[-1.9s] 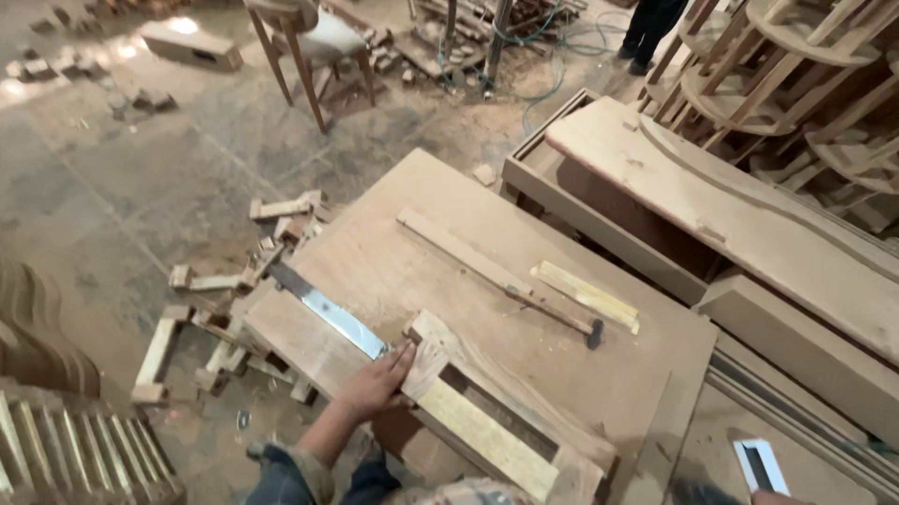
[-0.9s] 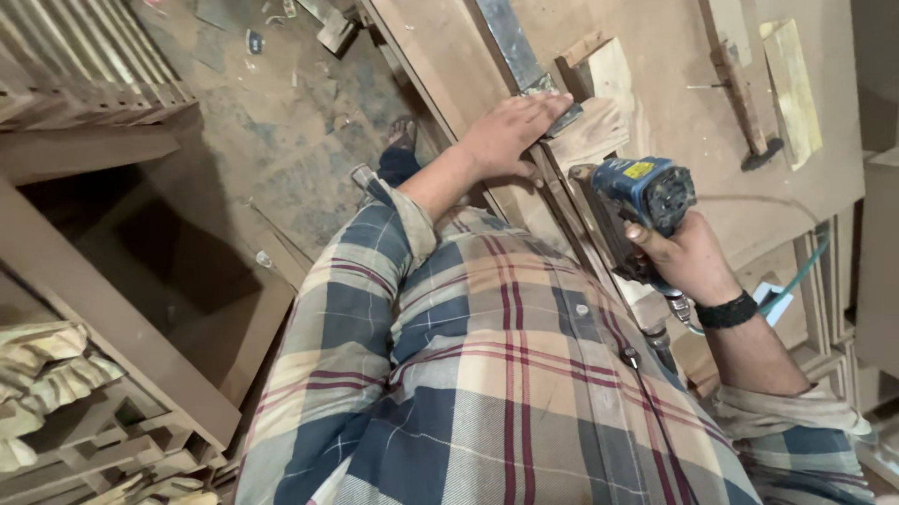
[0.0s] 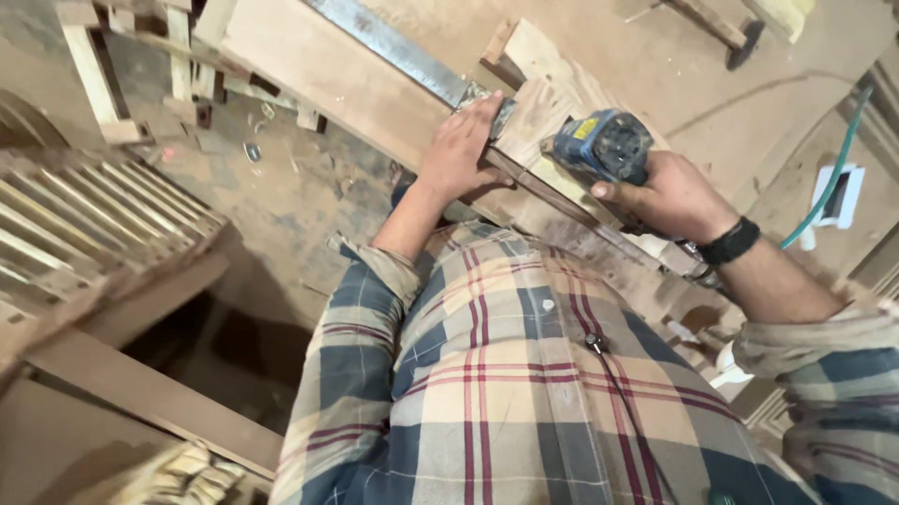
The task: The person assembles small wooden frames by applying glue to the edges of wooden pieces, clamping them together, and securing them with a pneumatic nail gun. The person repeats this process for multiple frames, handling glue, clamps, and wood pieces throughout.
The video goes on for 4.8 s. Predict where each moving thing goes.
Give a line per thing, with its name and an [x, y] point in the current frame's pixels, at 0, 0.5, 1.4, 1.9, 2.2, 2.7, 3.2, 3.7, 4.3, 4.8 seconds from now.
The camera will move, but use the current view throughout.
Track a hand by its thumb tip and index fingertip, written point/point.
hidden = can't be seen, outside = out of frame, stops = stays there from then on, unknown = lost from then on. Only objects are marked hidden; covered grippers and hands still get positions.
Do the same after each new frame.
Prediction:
blue pneumatic nail gun: [604, 151] [656, 231] [678, 292] [686, 276] [696, 275] [718, 139] [714, 118] stops
small wooden frame with end blocks: [559, 161] [568, 185] [567, 202] [571, 202] [572, 202] [572, 200] [615, 213] [623, 238] [598, 230] [596, 226]
long metal bar clamp: [435, 77] [435, 77] [435, 77] [435, 77] [435, 77] [435, 77] [435, 77] [652, 271] [615, 257] [613, 250]
left hand: [506, 183]/[495, 93] [497, 184]/[478, 96] [479, 168]/[463, 95] [482, 169]/[467, 96] [481, 168]/[465, 94] [485, 167]/[473, 95] [553, 200]/[567, 118] [611, 262]/[634, 214] [584, 246]/[606, 202] [581, 245]/[606, 198]
right hand: [597, 191]/[618, 192] [661, 272]/[677, 243] [711, 317]/[702, 338] [718, 300]/[709, 336] [730, 300]/[712, 328] [702, 174]/[761, 144] [800, 265]/[809, 268] [752, 315]/[751, 309] [696, 364]/[688, 365] [754, 277]/[729, 282]

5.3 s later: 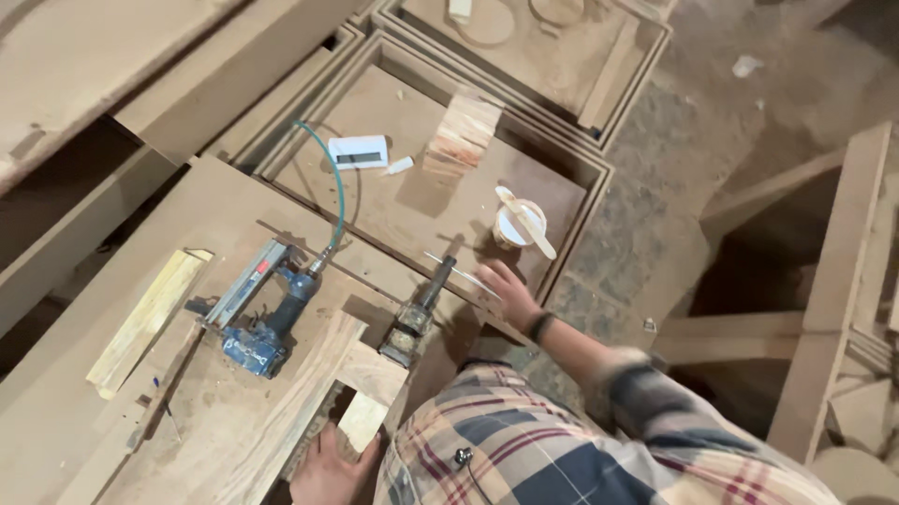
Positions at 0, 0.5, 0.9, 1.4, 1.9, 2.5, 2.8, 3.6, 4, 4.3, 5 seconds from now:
small wooden frame with end blocks: [360, 424] [343, 455] [332, 459] [314, 481] [266, 421] outside outside hidden hidden hidden hidden
small wooden frame with end blocks: hidden hidden hidden hidden [361, 467] outside outside outside outside [231, 491] outside
long metal bar clamp: [413, 320] [407, 323] [407, 317] [406, 322] [302, 500] stops
bunch of slotted wooden blocks: [471, 119] [471, 119] [471, 119] [471, 119] [471, 119] [471, 119] [471, 119] [471, 119] [471, 119] [471, 119] [451, 135]
left hand: [373, 437]/[329, 421] [373, 439]/[328, 423] [369, 438]/[325, 420] [371, 439]/[324, 419] outside/[251, 489] outside outside outside outside outside outside
right hand: [484, 266]/[473, 264] [520, 235]/[484, 274] [419, 256]/[420, 246] [549, 237]/[499, 255] [418, 438]/[368, 428] outside outside outside [324, 475]/[304, 437] [454, 244]/[474, 211] [449, 159]/[466, 92]

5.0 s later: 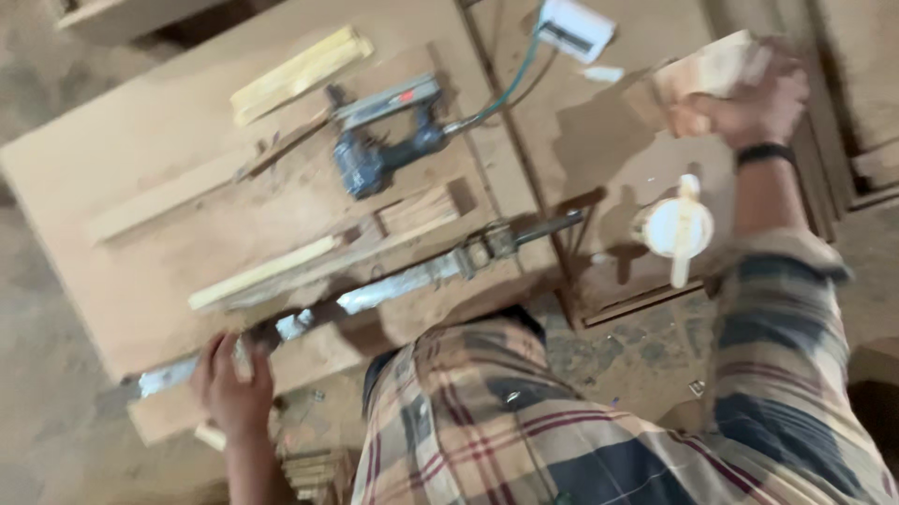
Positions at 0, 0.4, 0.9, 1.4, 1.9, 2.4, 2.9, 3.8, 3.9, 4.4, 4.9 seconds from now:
bunch of slotted wooden blocks: [714, 77] [534, 315] [395, 329] [378, 329] [380, 321] [376, 323] stops
wooden glue spreader stick: [684, 231] [684, 231] [684, 231] [684, 231] [683, 220] [683, 252] [691, 259] [617, 347] [644, 322] [670, 276] [665, 292]
left hand: [253, 344]/[231, 333] [399, 346]/[396, 332] [410, 361]/[390, 331] [399, 356]/[376, 321] [392, 347]/[381, 320] [383, 349]/[375, 322] [389, 351]/[380, 324] [359, 348]/[360, 320] [361, 347]/[361, 318] [360, 347]/[357, 316] [363, 344]/[359, 311]
right hand: [685, 105]/[784, 35] [550, 319]/[550, 258] [399, 327]/[415, 273] [521, 322]/[525, 306] [665, 257]/[689, 232] [691, 273]/[695, 264] [706, 273]/[699, 266] [619, 376]/[618, 360] [647, 350]/[647, 332] [669, 296]/[675, 276] [670, 302]/[669, 289]

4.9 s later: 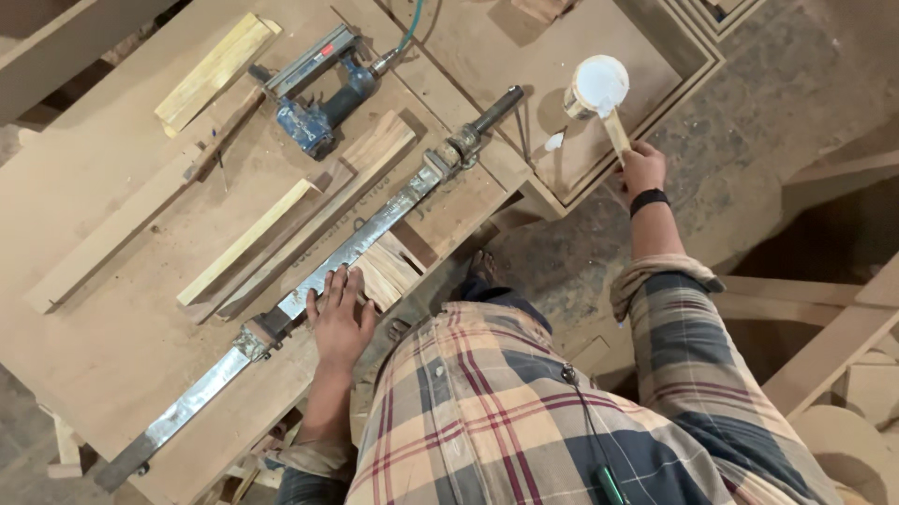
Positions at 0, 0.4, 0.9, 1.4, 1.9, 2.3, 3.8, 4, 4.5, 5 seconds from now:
bunch of slotted wooden blocks: [382, 275] [387, 270] [393, 265] [392, 266] [394, 265] [394, 263] [398, 256] [401, 255] [409, 259] [410, 260]
wooden glue spreader stick: [617, 136] [573, 219] [421, 330] [393, 326] [390, 321] [387, 318] [436, 275] [437, 278] [456, 290] [461, 304]
left hand: [371, 303]/[355, 269] [363, 301]/[360, 270] [365, 288]/[368, 260] [360, 292]/[363, 258] [357, 289]/[364, 256] [352, 292]/[369, 257] [412, 277]/[393, 240] [411, 280]/[394, 245] [420, 280]/[406, 244] [419, 279]/[409, 246]
right hand: [625, 144]/[619, 137] [589, 241]/[577, 234] [457, 342]/[451, 328] [428, 350]/[420, 319] [427, 342]/[419, 318] [426, 338]/[416, 313] [461, 296]/[451, 272] [464, 298]/[451, 275] [481, 312]/[470, 294] [481, 320]/[472, 293]

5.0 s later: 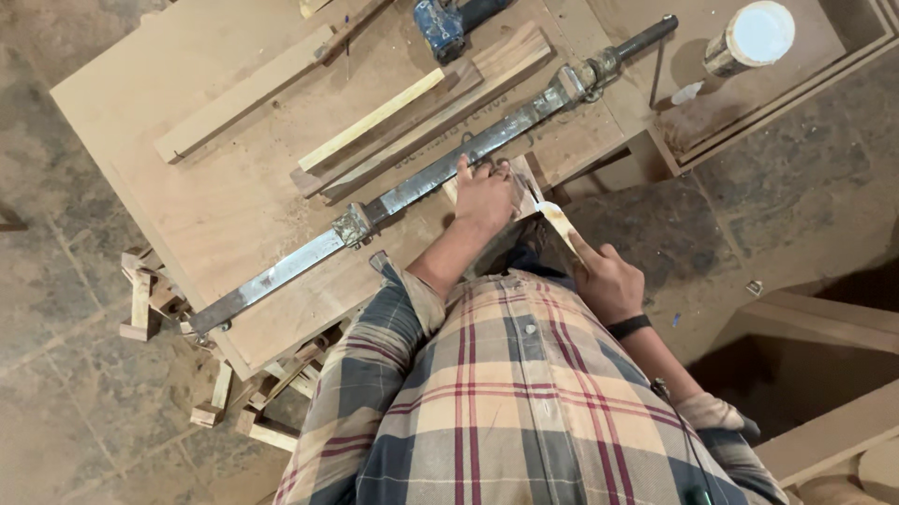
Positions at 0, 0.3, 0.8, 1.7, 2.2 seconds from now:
wooden glue spreader stick: [565, 233] [562, 222] [568, 234] [552, 214] [563, 230]
left hand: [511, 210]/[507, 175] [513, 214]/[509, 179] [510, 216]/[505, 179] [507, 219]/[495, 172] [501, 222]/[496, 197]
right hand: [573, 259]/[571, 229] [569, 257]/[570, 230] [571, 261]/[574, 236] [572, 235]/[564, 238] [580, 246]/[573, 250]

